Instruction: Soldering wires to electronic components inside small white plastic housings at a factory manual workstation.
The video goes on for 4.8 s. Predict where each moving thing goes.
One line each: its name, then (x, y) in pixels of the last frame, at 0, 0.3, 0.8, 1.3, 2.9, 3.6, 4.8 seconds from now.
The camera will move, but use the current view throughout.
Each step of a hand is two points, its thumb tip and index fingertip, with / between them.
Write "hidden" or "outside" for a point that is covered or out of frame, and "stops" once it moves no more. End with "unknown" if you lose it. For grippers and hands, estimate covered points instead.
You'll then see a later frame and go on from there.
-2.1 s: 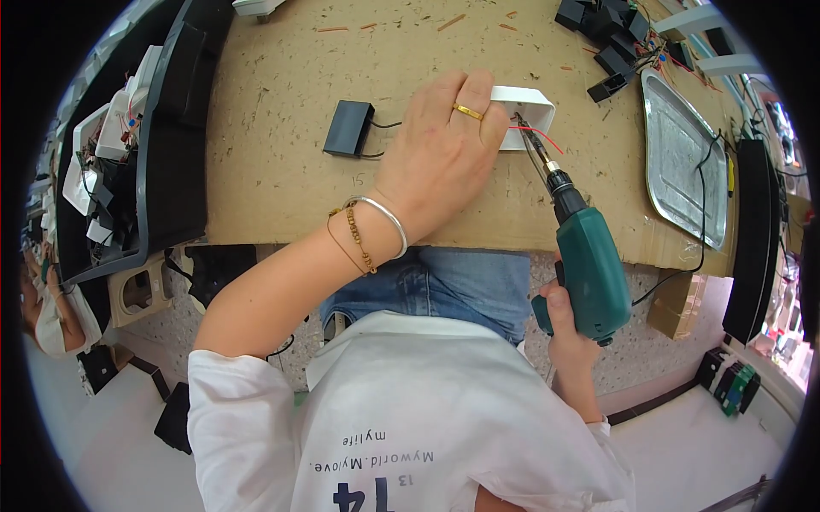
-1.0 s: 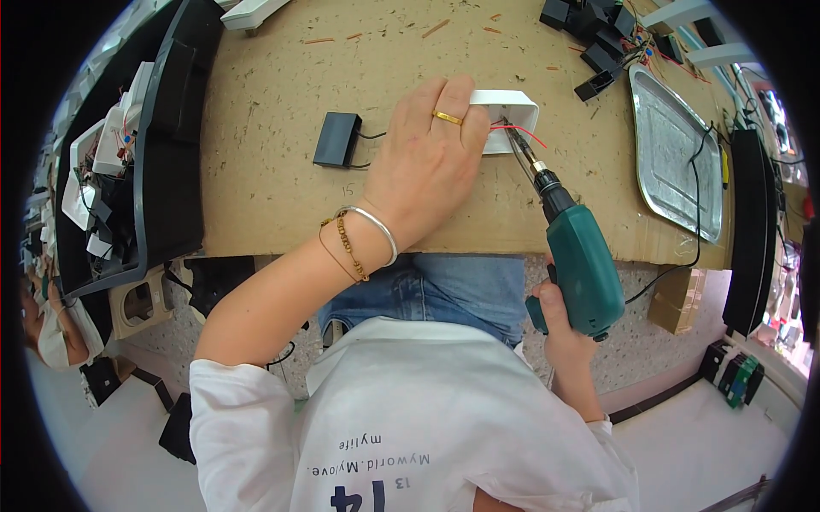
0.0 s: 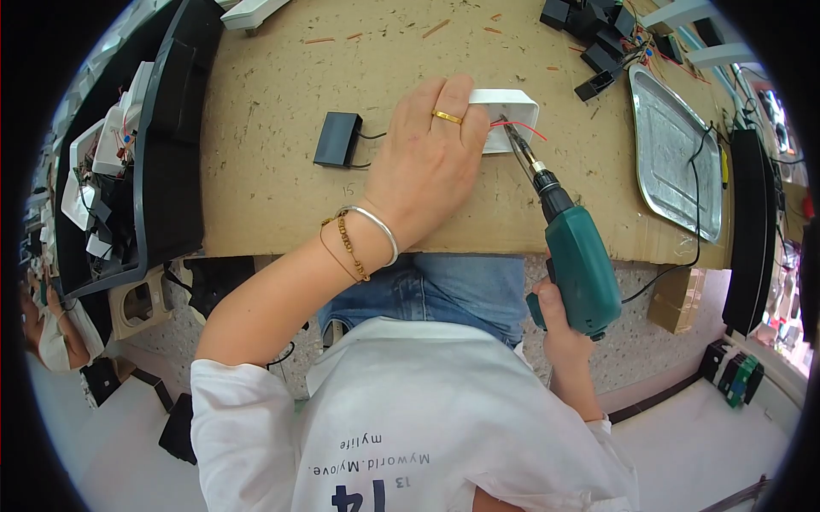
green soldering gun: (580, 261) (583, 259) (589, 259) (591, 273) (617, 298) (587, 275) (617, 310)
left hand: (468, 139)/(467, 119) (468, 138)/(467, 120) (468, 138)/(466, 121) (465, 137)/(463, 120) (500, 147)/(487, 147) (498, 135)/(488, 129) (493, 137)/(503, 128)
right hand: (538, 283)/(554, 256) (537, 284)/(555, 259) (548, 285)/(561, 251) (550, 299)/(564, 258) (576, 316)/(589, 271) (545, 296)/(565, 261) (569, 326)/(587, 271)

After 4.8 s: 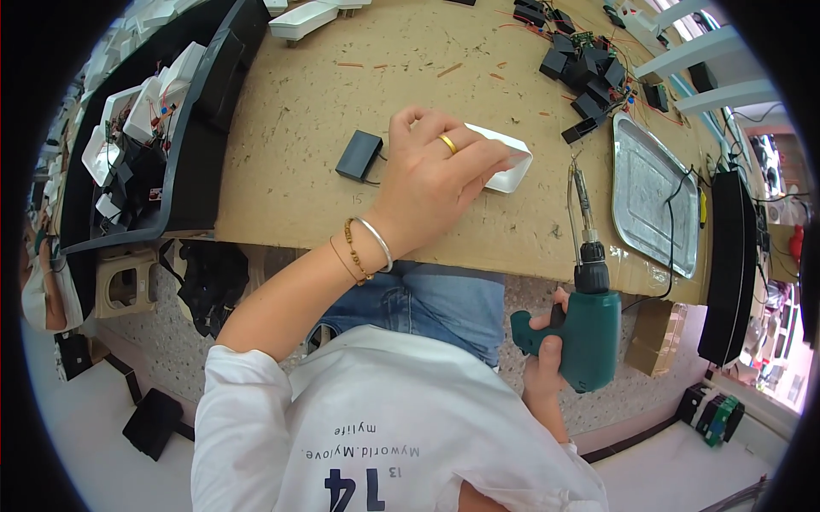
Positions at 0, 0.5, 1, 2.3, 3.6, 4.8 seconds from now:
green soldering gun: (589, 329) (561, 318) (551, 301) (557, 288) (583, 319) (594, 267)
white plastic housing: (493, 157) (497, 159) (499, 160) (501, 160) (498, 162) (142, 76)
white plastic housing: (302, 20) (302, 20) (302, 20) (302, 20) (302, 20) (343, 2)
left hand: (488, 169)/(498, 161) (488, 169)/(482, 166) (488, 169)/(480, 170) (489, 163)/(480, 164) (486, 187)/(497, 128) (345, 32)/(308, 1)
right hand: (544, 341)/(563, 295) (521, 328)/(538, 301) (510, 314)/(534, 287) (514, 302)/(530, 292) (546, 331)/(562, 294) (563, 283)/(570, 247)

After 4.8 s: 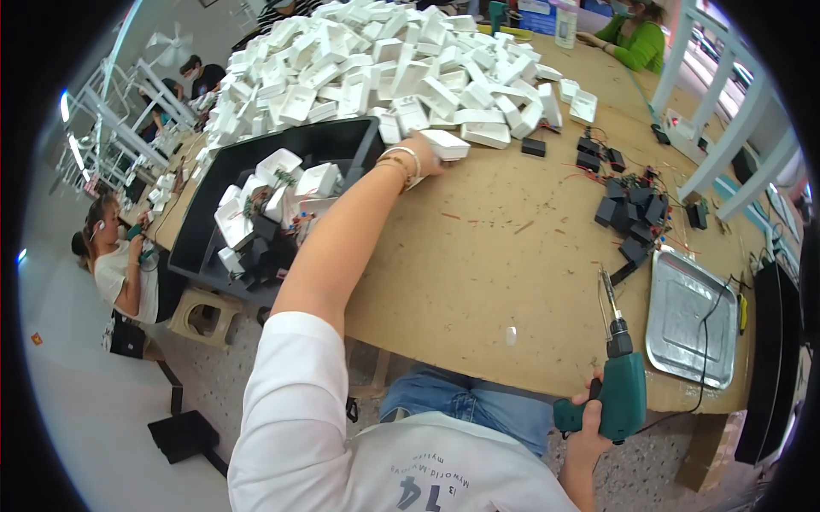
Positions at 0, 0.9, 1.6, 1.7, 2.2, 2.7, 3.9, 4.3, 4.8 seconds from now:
green soldering gun: (621, 388) (645, 368) (642, 368) (638, 368) (646, 367) (645, 367) (635, 387) (606, 390) (598, 385)
white plastic housing: (443, 145) (531, 278) (531, 278) (531, 278) (531, 278) (531, 278) (537, 278) stops
black capacitor with wired circuit board: (533, 147) (533, 147) (532, 139) (531, 138) (439, 210) (419, 225) (439, 285) stops
left hand: (445, 175)/(415, 137) (538, 211)/(522, 190) (552, 166)/(548, 146) (546, 164)/(533, 154) (463, 240)/(448, 226) (488, 230)/(472, 224) (528, 294)/(522, 286) stops
right hand: (593, 401)/(605, 372) (639, 388)/(622, 360) (632, 385)/(617, 360) (627, 385)/(613, 360) (635, 390)/(619, 360) (634, 387)/(621, 360) (617, 410)/(605, 373) (577, 410)/(586, 377) (566, 401)/(579, 376)

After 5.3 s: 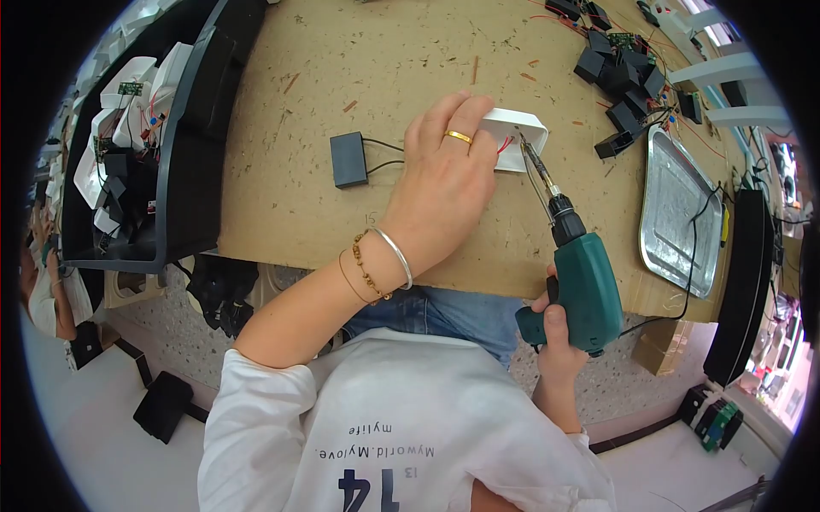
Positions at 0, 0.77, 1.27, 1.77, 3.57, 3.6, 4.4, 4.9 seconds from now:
green soldering gun: (587, 285) (587, 278) (591, 277) (592, 278) (604, 294) (604, 295) (599, 304) (587, 295)
left hand: (486, 159)/(479, 152) (484, 159)/(476, 155) (484, 159)/(476, 155) (484, 158)/(475, 154) (485, 143)/(487, 140) (487, 143)/(487, 139) (500, 152)/(502, 136) (497, 160)/(499, 142)
right hand: (548, 306)/(562, 268) (550, 301)/(558, 273) (554, 298)/(558, 278) (557, 300)/(563, 267) (568, 318)/(576, 271) (568, 318)/(577, 270) (562, 327)/(571, 278) (549, 313)/(560, 274)

